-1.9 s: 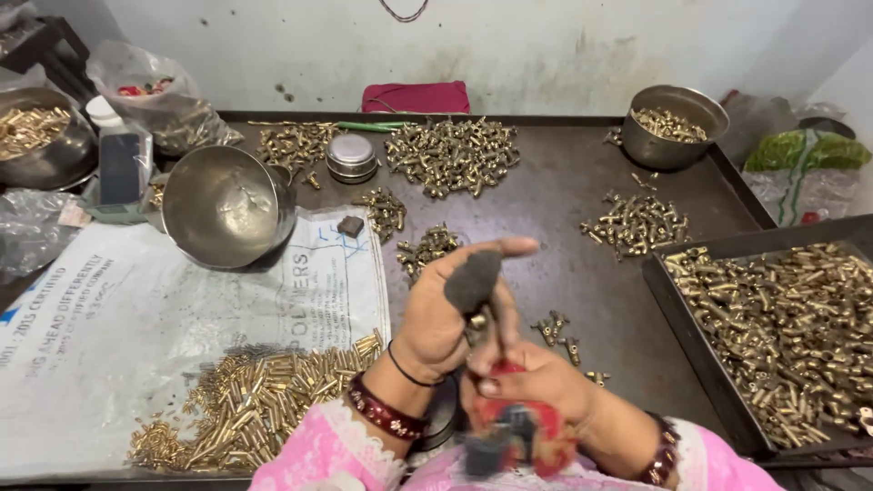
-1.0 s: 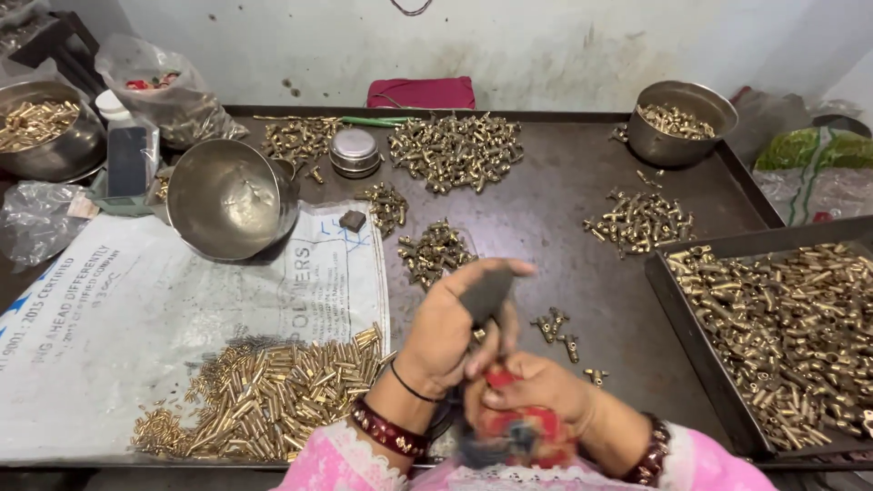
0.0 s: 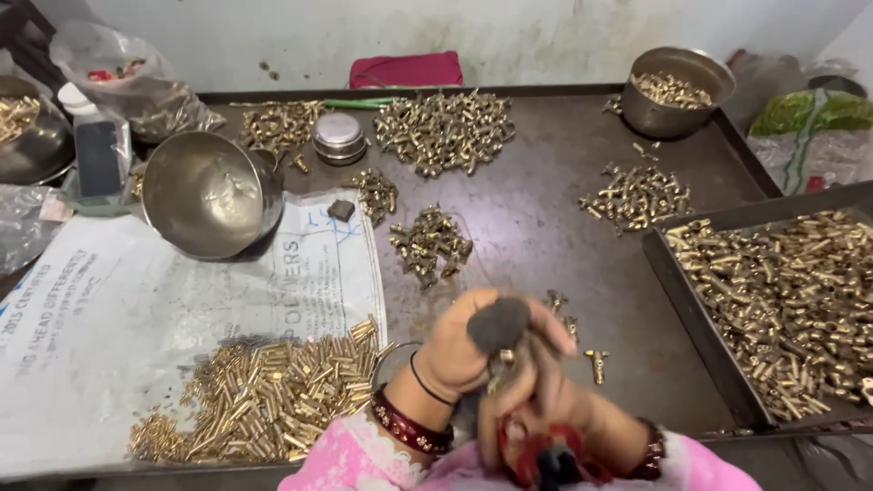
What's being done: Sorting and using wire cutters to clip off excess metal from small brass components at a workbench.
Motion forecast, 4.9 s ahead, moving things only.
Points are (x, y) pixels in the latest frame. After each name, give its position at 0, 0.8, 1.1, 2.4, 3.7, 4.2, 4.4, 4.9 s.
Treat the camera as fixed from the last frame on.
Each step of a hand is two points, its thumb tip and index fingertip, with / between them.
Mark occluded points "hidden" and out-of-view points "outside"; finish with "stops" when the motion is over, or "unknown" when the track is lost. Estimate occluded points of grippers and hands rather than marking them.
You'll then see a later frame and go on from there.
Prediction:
red patterned cloth: (546, 453) (604, 382) (576, 374) (565, 337) (526, 324) (576, 401) (596, 401) (586, 383)
brass valve fitting: (503, 361) (576, 328) hidden hidden hidden (458, 282) (466, 238) hidden
small brass pin: hidden (463, 321) (467, 312) (487, 304) hidden hidden hidden hidden
left hand: (518, 300)/(561, 333) (426, 319)/(438, 300) (454, 318)/(453, 307) (463, 304)/(481, 289) (498, 340)/(515, 319) (460, 306)/(469, 298) (463, 257)/(470, 247) (526, 283)/(539, 270)
right hand: (492, 384)/(476, 386) (582, 359)/(564, 353) (566, 359)/(554, 349) (558, 312)/(549, 303) (505, 339)/(514, 314) (558, 395)/(556, 388) (578, 390)/(576, 388) (585, 393)/(567, 371)

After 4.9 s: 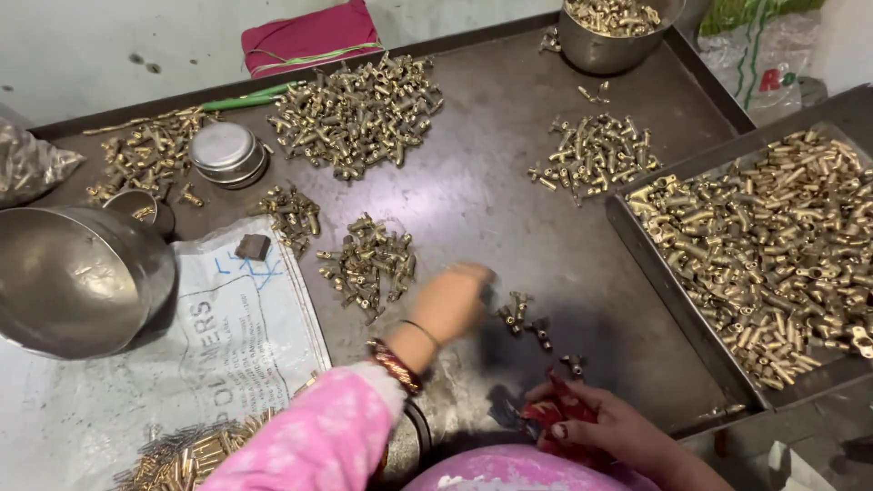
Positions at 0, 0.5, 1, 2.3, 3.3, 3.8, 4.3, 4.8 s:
red patterned cloth: (557, 416) (574, 436) (558, 454) (474, 486) outside (466, 452) (478, 394) (484, 411)
brass valve fitting: (510, 319) (483, 328) (378, 404) (430, 402) (432, 394) (433, 389) hidden hidden
left hand: (476, 300)/(488, 280) (481, 336)/(483, 324) (369, 429)/(377, 398) (397, 353)/(442, 331) outside/(503, 486) (431, 364)/(458, 323) (435, 371)/(449, 325) (352, 446)/(363, 408)
right hand: (556, 433)/(534, 402) (581, 453)/(552, 404) (544, 440)/(524, 425) (437, 469)/(439, 474) (440, 457)/(448, 468) (459, 467)/(469, 462) (461, 398)/(463, 385) (473, 402)/(460, 398)

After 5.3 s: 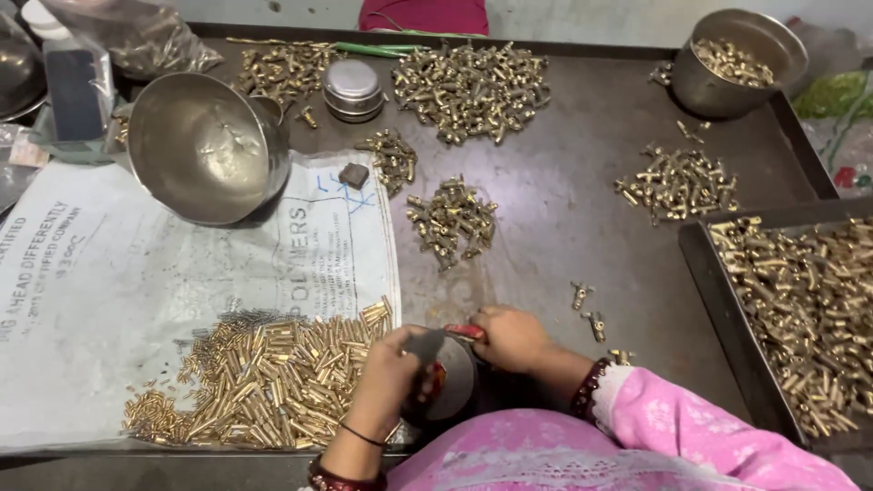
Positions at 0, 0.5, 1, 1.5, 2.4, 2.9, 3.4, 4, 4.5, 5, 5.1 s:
red patterned cloth: (467, 333) (501, 326) (484, 321) (557, 334) (577, 405) (534, 368) (515, 283) (472, 308) (478, 253) (580, 401) (604, 418)
brass valve fitting: hidden hidden (454, 361) (474, 358) (513, 354) (495, 365) hidden hidden hidden hidden hidden
small brass pin: hidden hidden hidden (484, 307) (532, 367) hidden hidden hidden hidden hidden hidden
left hand: (417, 359)/(435, 340) (454, 346)/(468, 325) (465, 332)/(474, 322) (466, 322)/(469, 310) (503, 314)/(518, 302) (484, 312)/(522, 321) (436, 343)/(454, 311) (470, 363)/(481, 344) (455, 374)/(479, 342) (451, 367)/(469, 343) (467, 350)/(480, 336)
right hand: (477, 342)/(475, 328) (492, 336)/(493, 323) (495, 334)/(491, 305) (552, 303)/(541, 303) (557, 379)/(553, 362) (514, 382)/(525, 365) (497, 261)/(500, 259) (471, 312)/(475, 304) (465, 236)/(467, 225) (566, 372)/(559, 369) (589, 403)/(577, 390)

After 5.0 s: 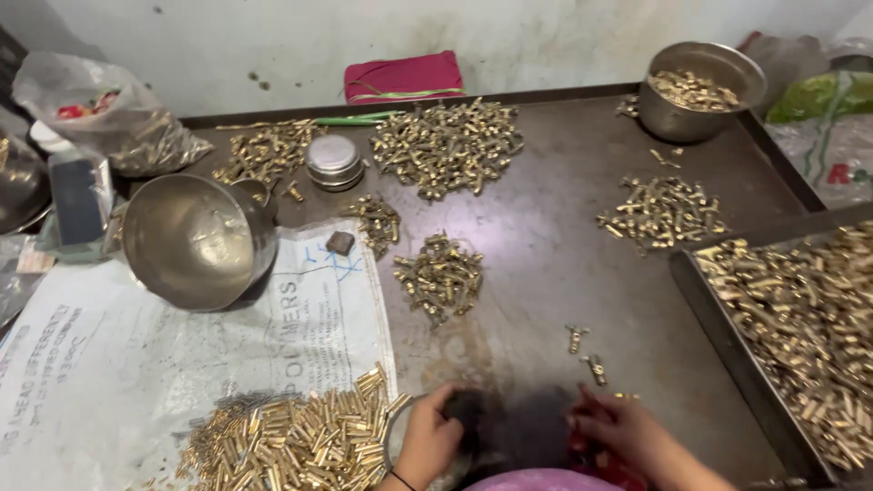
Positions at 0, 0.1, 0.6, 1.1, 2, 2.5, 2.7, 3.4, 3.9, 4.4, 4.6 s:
red patterned cloth: (595, 445) (622, 461) outside (693, 486) (571, 489) outside (475, 483) outside (524, 488) (572, 388) (523, 358)
brass valve fitting: (576, 338) (576, 338) (560, 326) (529, 358) (498, 439) outside (449, 442) outside (493, 419) (485, 423) (482, 424)
left hand: (457, 421)/(473, 393) (472, 402)/(484, 384) (562, 330)/(547, 318) (516, 379)/(531, 356) (487, 464)/(504, 432) (496, 438)/(530, 404) (435, 391)/(441, 355) (453, 423)/(496, 403) (486, 362)/(511, 351) (438, 402)/(452, 372) (431, 398)/(448, 368)
right hand: (576, 414)/(570, 412) (604, 446)/(591, 432) outside/(631, 468) (702, 484)/(684, 430) (549, 471)/(526, 435) outside (470, 450)/(482, 439) outside (509, 484)/(499, 490) (549, 382)/(540, 385) (535, 367)/(525, 355)

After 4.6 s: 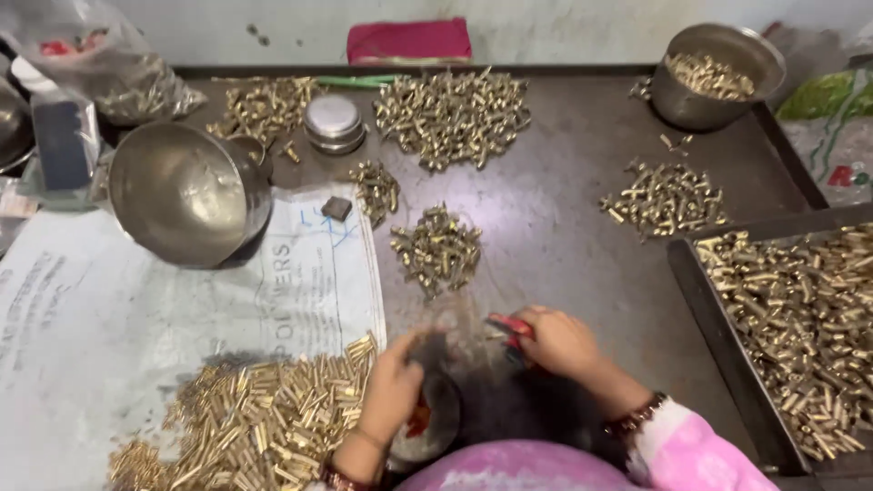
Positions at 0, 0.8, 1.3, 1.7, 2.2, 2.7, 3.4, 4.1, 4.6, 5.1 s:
red patterned cloth: (514, 334) (535, 349) (522, 394) (545, 374) (535, 410) (515, 402) (475, 268) (590, 438) outside (642, 475)
brass valve fitting: (469, 394) (457, 398) (446, 393) (440, 400) (455, 388) (466, 379) hidden hidden hidden hidden
brass valve fitting: (593, 352) (593, 352) (593, 352) (593, 352) (593, 352) (593, 352) (593, 352) (593, 352) (542, 349) (485, 346)
small brass pin: (510, 349) (489, 357) (475, 355) (464, 354) (498, 388) hidden hidden hidden hidden hidden
left hand: (419, 366)/(438, 338) (468, 371)/(482, 347) (478, 391)/(481, 376) (444, 353)/(457, 333) (456, 347)/(465, 335) (449, 348)/(468, 326) (442, 390)/(437, 340) (469, 344)/(468, 317) (582, 358)/(593, 353) (473, 367)/(495, 325)
right hand: (526, 344)/(517, 331) (526, 341)/(523, 323) (510, 371)/(496, 362) (542, 348)/(531, 337) (519, 384)/(512, 375) (497, 395)/(501, 377) (458, 255)/(467, 247) (623, 416)/(565, 390) outside/(597, 459) (651, 468)/(625, 429)

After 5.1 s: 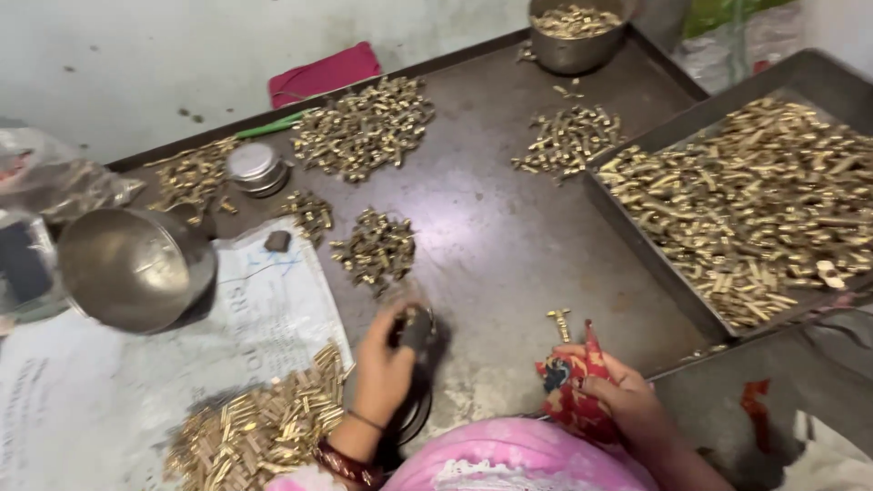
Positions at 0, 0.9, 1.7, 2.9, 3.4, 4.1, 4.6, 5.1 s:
red patterned cloth: (580, 391) (464, 409) (448, 453) (431, 395) (462, 396) (563, 375) (548, 385) (536, 364)
brass valve fitting: (413, 322) (415, 379) (382, 393) hidden (416, 367) hidden hidden hidden
left hand: (409, 343)/(418, 301) (413, 373)/(421, 344) (379, 338)/(394, 294) (382, 320)/(386, 296) (418, 340)/(432, 322) (423, 336)/(436, 318) (448, 365)/(443, 362) (438, 365)/(444, 347)
right hand: (583, 382)/(560, 356) (447, 407)/(446, 387) (404, 438)/(399, 435) (421, 384)/(436, 383) (445, 385)/(442, 380) (543, 360)/(531, 360) (535, 381)/(524, 377) (522, 350)/(523, 335)

